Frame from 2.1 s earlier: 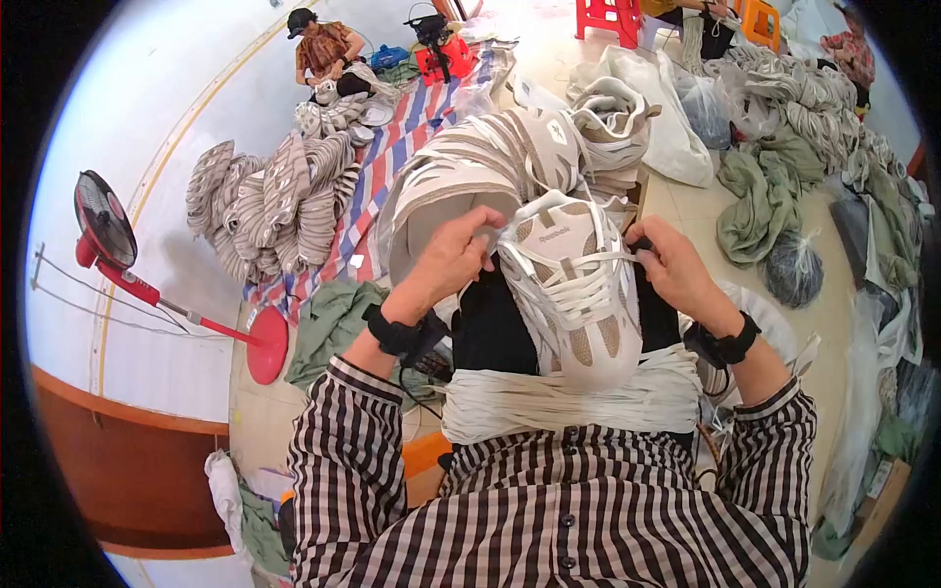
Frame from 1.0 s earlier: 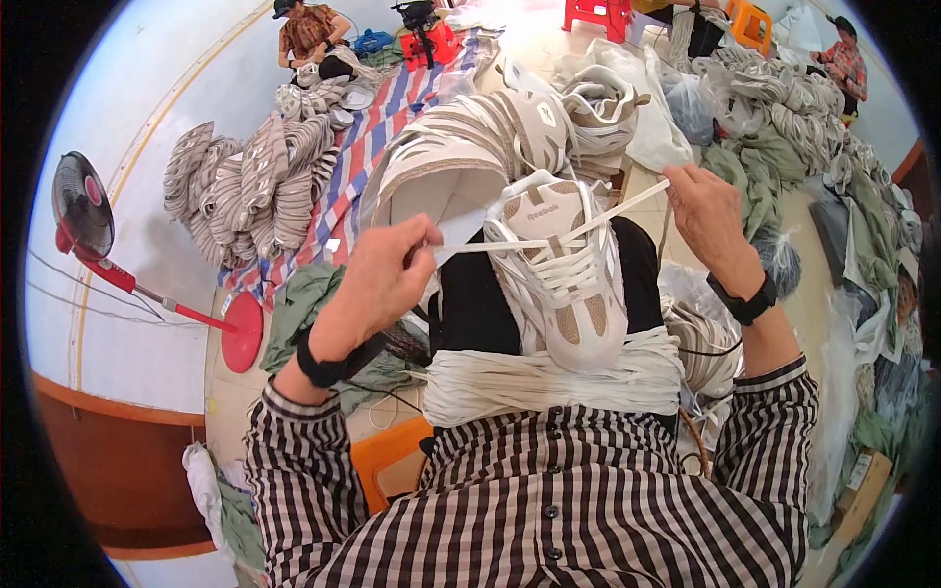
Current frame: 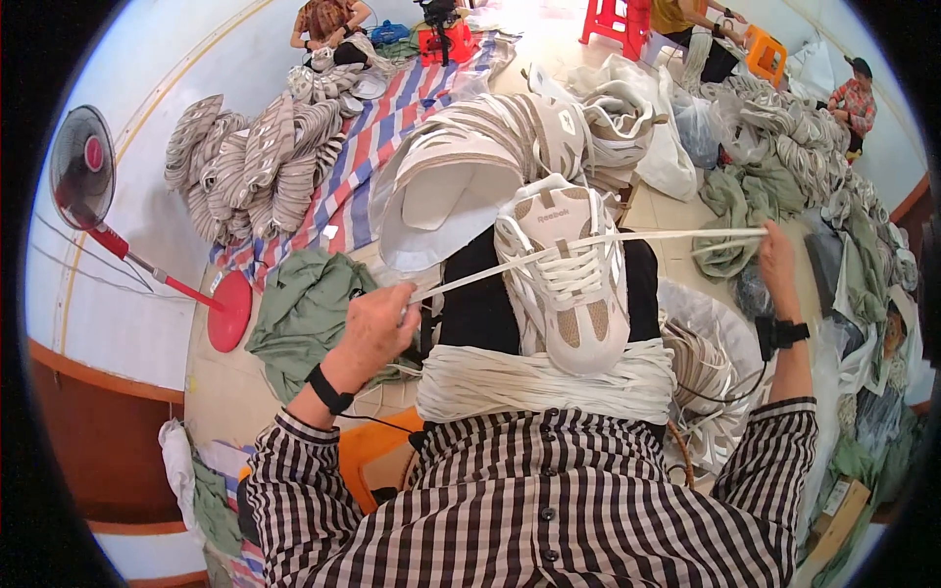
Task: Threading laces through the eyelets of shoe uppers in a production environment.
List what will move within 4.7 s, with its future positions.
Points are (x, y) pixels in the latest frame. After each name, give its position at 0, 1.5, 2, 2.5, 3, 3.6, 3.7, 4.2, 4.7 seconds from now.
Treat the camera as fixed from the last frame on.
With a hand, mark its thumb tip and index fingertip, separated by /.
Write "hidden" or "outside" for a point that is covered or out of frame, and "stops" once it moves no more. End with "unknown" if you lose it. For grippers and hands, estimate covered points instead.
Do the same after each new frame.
flat white shoelace: (565, 253) (544, 266) (555, 260) (563, 264) (566, 265) (566, 264) (569, 263) (563, 266) (568, 274)
left hand: (413, 312)/(411, 291) (273, 327)/(275, 325) (427, 274)/(429, 267) (503, 261)/(508, 248) (519, 265)/(519, 253) (521, 267)/(523, 244) (528, 257)/(532, 236) (476, 243)/(493, 223) (515, 268)/(531, 247)
right hand: (765, 234)/(761, 227) (602, 240)/(607, 240) (601, 241)/(606, 240) (607, 231)/(612, 240) (609, 229)/(614, 238) (608, 230)/(614, 240) (610, 230)/(615, 238) (640, 199)/(632, 179) (608, 238)/(600, 228)

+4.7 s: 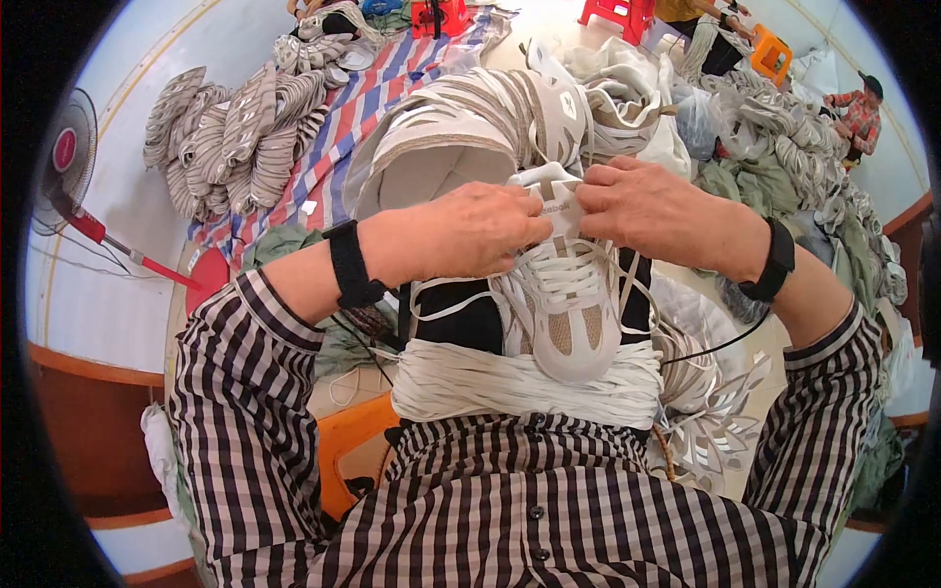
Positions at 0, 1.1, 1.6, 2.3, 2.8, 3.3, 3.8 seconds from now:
white and beige shoe upper: (565, 276) (560, 281) (579, 279) (582, 230) (558, 265) (568, 272) (566, 273)
flat white shoelace: (565, 272) (557, 271) (558, 267) (612, 411) (567, 255) (573, 241) (573, 243)
left hand: (508, 260)/(526, 239) (517, 243)/(505, 243) (517, 237)/(511, 236) (626, 570)/(649, 561) (811, 88)/(803, 69) (511, 243)/(515, 228) (515, 235)/(514, 230)
right hand: (611, 236)/(603, 225) (567, 195)/(581, 208) (573, 195)/(575, 202) (288, 357)/(289, 325) (626, 287)/(616, 254) (655, 226)/(654, 218) (674, 202)/(657, 210)

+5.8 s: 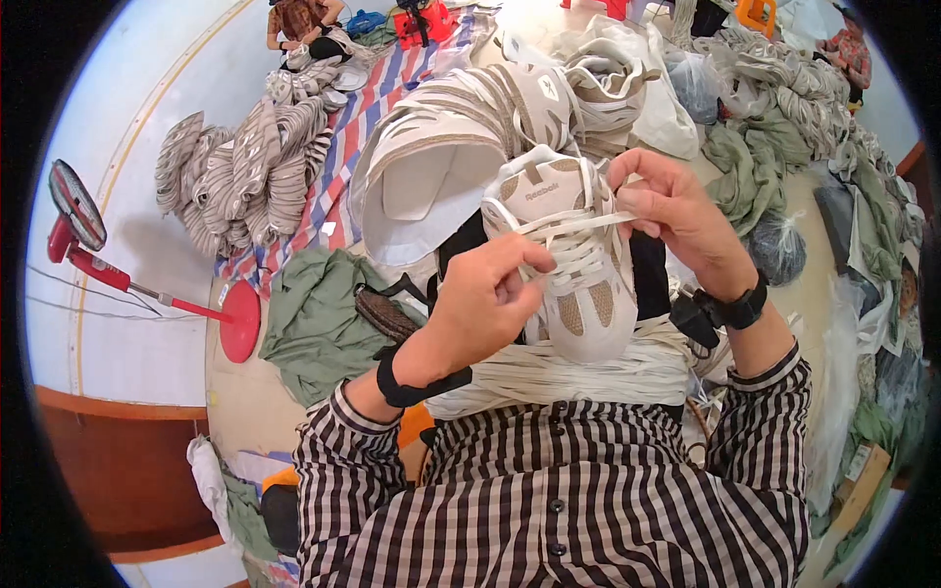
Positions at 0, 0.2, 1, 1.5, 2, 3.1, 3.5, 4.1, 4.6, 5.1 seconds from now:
flat white shoelace: (573, 232) (570, 226) (567, 223) (555, 229) (552, 223) (563, 219) (555, 230) (561, 227) (559, 239) (558, 239)
left hand: (530, 277)/(541, 268) (513, 270)/(523, 251) (517, 235)/(515, 222) (499, 236)/(498, 233) (431, 266)/(439, 247) (317, 304)/(318, 299) (282, 304)/(283, 307) (307, 298)/(312, 283) (501, 229)/(501, 226) (497, 239)/(498, 231)
right hand: (620, 192)/(611, 183) (660, 148)/(644, 137) (677, 112)/(670, 109) (585, 219)/(577, 198) (627, 169)/(617, 157) (780, 186)/(774, 183) (810, 231)/(806, 226) (802, 251)/(798, 247) (612, 197)/(609, 200) (613, 194)/(607, 191)

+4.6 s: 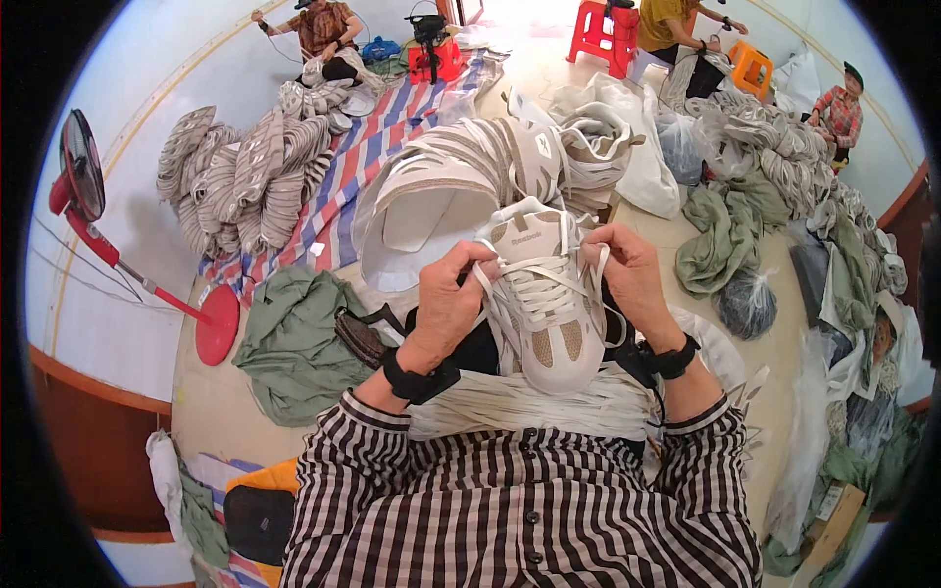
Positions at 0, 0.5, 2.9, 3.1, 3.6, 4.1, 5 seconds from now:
white and beige shoe upper: (544, 294) (543, 292) (540, 295) (544, 296) (546, 301) (537, 257) (545, 294)
flat white shoelace: (541, 279) (540, 280) (549, 288) (552, 288) (592, 301) (541, 273) (548, 265)
left hand: (490, 266)/(491, 263) (485, 275)/(487, 268) (504, 269)/(496, 263) (512, 262)/(500, 262) (545, 293)/(546, 279) (598, 544)/(621, 533) (510, 259)/(511, 249)
right hand: (592, 246)/(589, 248) (593, 244)/(588, 241) (579, 253)/(579, 245) (577, 247)/(578, 243) (542, 236)/(550, 229) (353, 379)/(348, 361) (609, 238)/(611, 228)

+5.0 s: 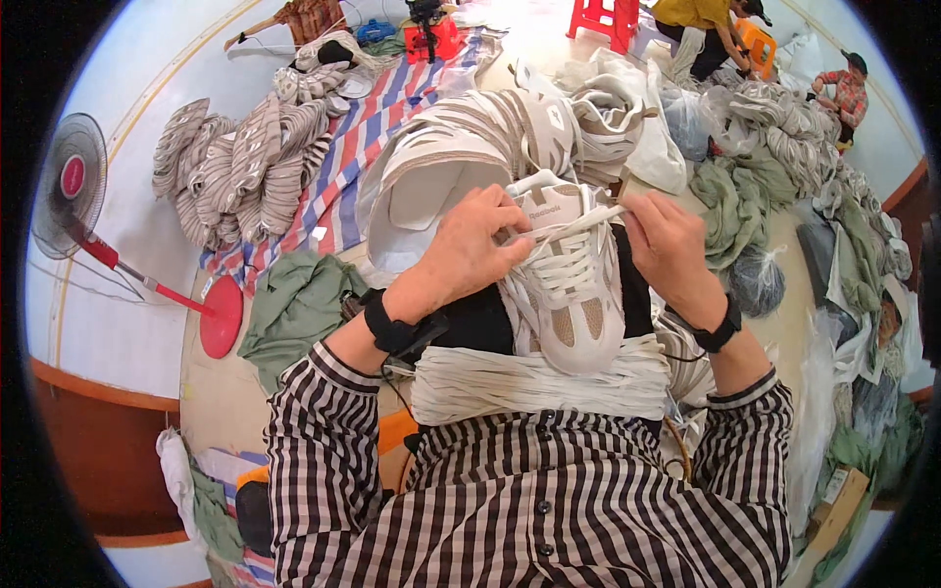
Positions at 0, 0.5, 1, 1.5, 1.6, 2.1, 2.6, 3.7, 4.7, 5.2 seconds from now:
flat white shoelace: (563, 243) (564, 244) (544, 247) (553, 255) (554, 256) (556, 252) (557, 242) (554, 239) (554, 235) (553, 244)
left hand: (523, 238)/(523, 227) (501, 237)/(491, 241) (408, 274)/(406, 282) (504, 279)/(516, 259) (507, 276)/(518, 260) (509, 272)/(516, 261) (499, 276)/(511, 261) (458, 254)/(455, 258) (334, 301)/(334, 300) (343, 309)/(341, 310)
right hand: (625, 214)/(628, 204) (630, 209)/(627, 202) (594, 231)/(596, 229) (603, 214)/(602, 199) (581, 231)/(578, 214) (599, 247)/(607, 243) (625, 193)/(611, 188) (652, 181)/(647, 176) (761, 210)/(755, 202) (637, 212)/(632, 209)

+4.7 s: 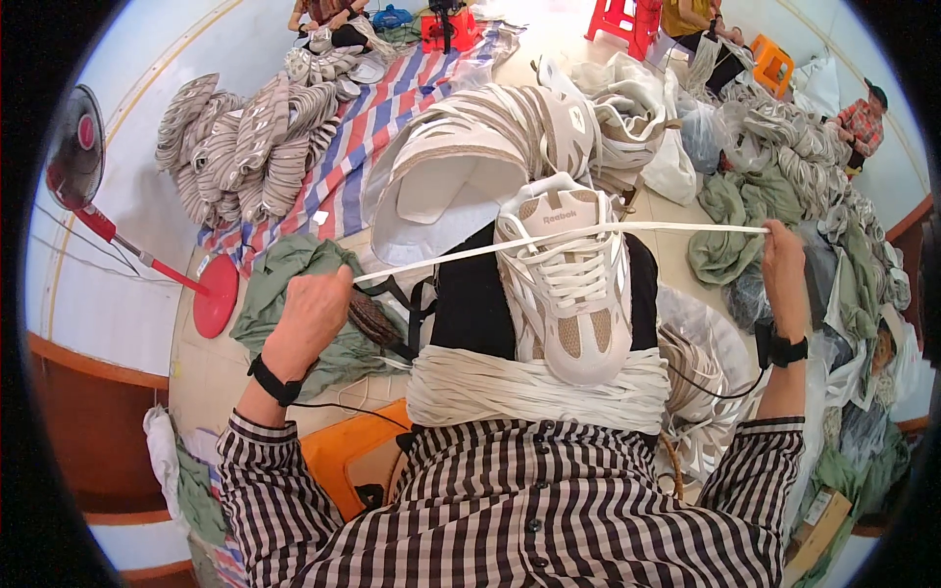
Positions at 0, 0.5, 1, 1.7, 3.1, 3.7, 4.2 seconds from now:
flat white shoelace: (568, 241) (565, 250) (563, 250) (570, 258) (574, 260) (570, 277) (568, 254)
left hand: (336, 291)/(335, 290) (343, 299)/(342, 300) (341, 292)/(346, 288) (510, 239)/(512, 232) (515, 248)/(511, 245) (515, 252)/(519, 252) (502, 232)/(497, 234)
right hand: (772, 232)/(767, 224) (653, 225)/(648, 221) (620, 226)/(624, 224) (617, 220)/(623, 223) (633, 210)/(629, 203) (546, 236)/(538, 231) (634, 182)/(617, 167)

